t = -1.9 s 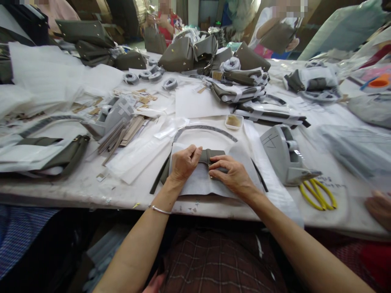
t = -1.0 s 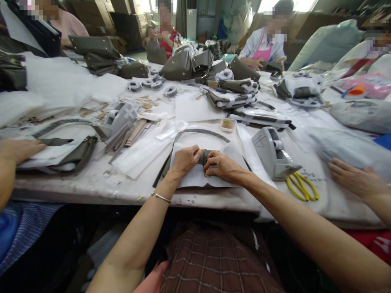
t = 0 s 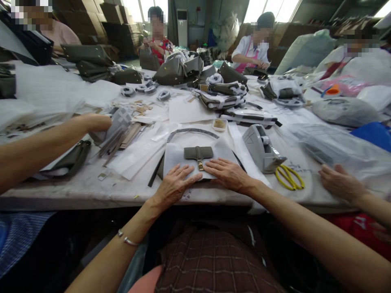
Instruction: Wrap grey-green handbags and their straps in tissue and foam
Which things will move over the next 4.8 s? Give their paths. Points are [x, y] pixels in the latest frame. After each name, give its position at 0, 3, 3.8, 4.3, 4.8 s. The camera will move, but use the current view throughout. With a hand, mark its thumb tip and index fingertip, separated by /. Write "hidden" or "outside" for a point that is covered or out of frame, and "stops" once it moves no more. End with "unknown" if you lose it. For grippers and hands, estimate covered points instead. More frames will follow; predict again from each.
white foam tube: hidden hidden [183, 178] [188, 177] [194, 180]
right hand: [212, 178]/[202, 168] [202, 171]/[202, 169] [209, 175]/[195, 166] stops

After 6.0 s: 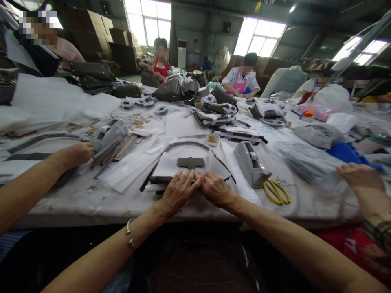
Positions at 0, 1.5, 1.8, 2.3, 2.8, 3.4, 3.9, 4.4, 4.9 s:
grey-green handbag with tissue-covered flap: [189, 169] [185, 163] [186, 163] [184, 163] [183, 164] [186, 169] stops
long translucent foam strip: [239, 175] [236, 174] [238, 179] [213, 199] [210, 194] [208, 189] [207, 196] stops
left hand: [192, 185]/[202, 176] [183, 179]/[190, 167] [182, 179]/[190, 168] [180, 178]/[187, 166] [176, 182]/[185, 173] [184, 186]/[191, 180] [184, 186]/[190, 179] [183, 186]/[190, 179] [189, 193]/[192, 183]
right hand: [199, 181]/[194, 176] [239, 190]/[238, 190] [235, 197]/[235, 198] [225, 182]/[222, 184] unknown

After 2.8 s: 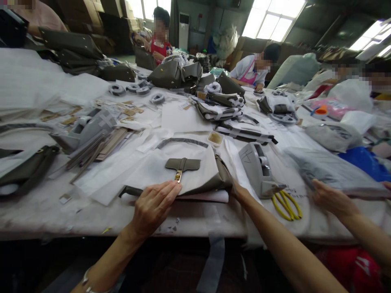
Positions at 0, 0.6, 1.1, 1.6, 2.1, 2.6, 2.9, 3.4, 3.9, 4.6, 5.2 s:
long translucent foam strip: [216, 224] [212, 214] [210, 216] [209, 216] [210, 223] [212, 196] [210, 195] [208, 194] [211, 200] [209, 198] [211, 206]
left hand: [171, 196]/[182, 186] [180, 201]/[190, 192] [180, 201]/[189, 192] [180, 200]/[188, 191] [187, 208]/[191, 194] [203, 184]/[201, 185] [205, 193]/[204, 187] [207, 190]/[203, 178] [200, 192]/[209, 186] [202, 193]/[210, 192] [206, 209]/[211, 207]

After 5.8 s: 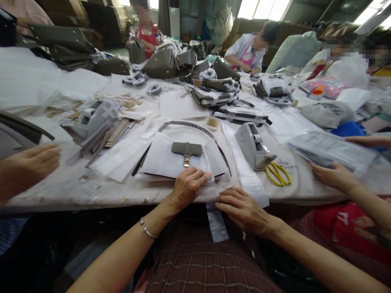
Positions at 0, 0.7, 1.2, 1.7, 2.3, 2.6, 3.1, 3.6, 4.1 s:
long translucent foam strip: [209, 179] [210, 178] [209, 175] [210, 174] [211, 179] [210, 177] [210, 178] [210, 184] [209, 166]
left hand: [205, 179]/[212, 175] [200, 175]/[205, 174] [198, 174]/[207, 167] [206, 178]/[208, 178] [207, 176]/[205, 177] [206, 175]/[204, 177] [206, 176]/[207, 176] [206, 177]/[209, 176] [209, 179]/[206, 175]
right hand: [227, 210]/[215, 207] [215, 181]/[206, 175] [215, 181]/[212, 184] [214, 187]/[208, 186] [215, 214]/[207, 203] [212, 175]/[207, 170] [226, 205]/[213, 202] [217, 201]/[206, 202] [207, 164]/[205, 166]

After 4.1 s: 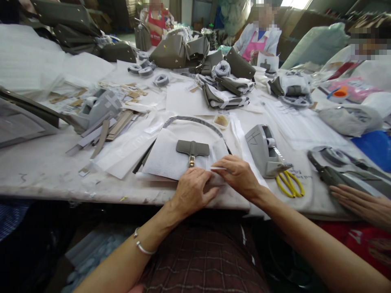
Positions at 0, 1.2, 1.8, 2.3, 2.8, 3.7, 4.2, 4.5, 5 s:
long translucent foam strip: [216, 171] [217, 164] [216, 160] [216, 160] [215, 160] [211, 160] [214, 157] stops
piece of clear tape: hidden hidden hidden [278, 152] [289, 177] [205, 153] [210, 150] stops
left hand: [215, 186]/[212, 180] [217, 187]/[219, 174] stops
right hand: [214, 169]/[212, 171] [207, 157]/[211, 153] [293, 154]/[293, 154] [281, 152]/[281, 154] [287, 178]/[289, 183] [209, 160]/[211, 157] [209, 153]/[203, 144] [210, 144]/[208, 143] [208, 144]/[207, 146]

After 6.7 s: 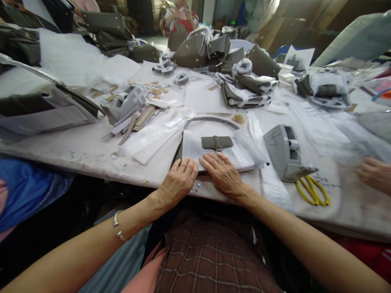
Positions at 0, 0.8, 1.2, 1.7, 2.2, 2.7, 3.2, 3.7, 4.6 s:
grey-green handbag with tissue-covered flap: [217, 151] [219, 150] [216, 152] [216, 151] [216, 151] [216, 149] [212, 153] stops
left hand: [192, 173]/[197, 165] [194, 161]/[198, 154] [191, 165]/[194, 161] [190, 166]/[194, 162] [190, 165]/[194, 162] [189, 166]/[196, 161] [176, 168]/[188, 163] [175, 167]/[187, 162] [177, 169]/[187, 162]
right hand: [210, 169]/[199, 161] [205, 159]/[200, 154] [205, 188]/[207, 190] [200, 186]/[201, 189] [234, 207]/[232, 211] [293, 252]/[285, 251] [263, 146]/[260, 150] [239, 124]/[242, 118] [274, 192]/[278, 198]

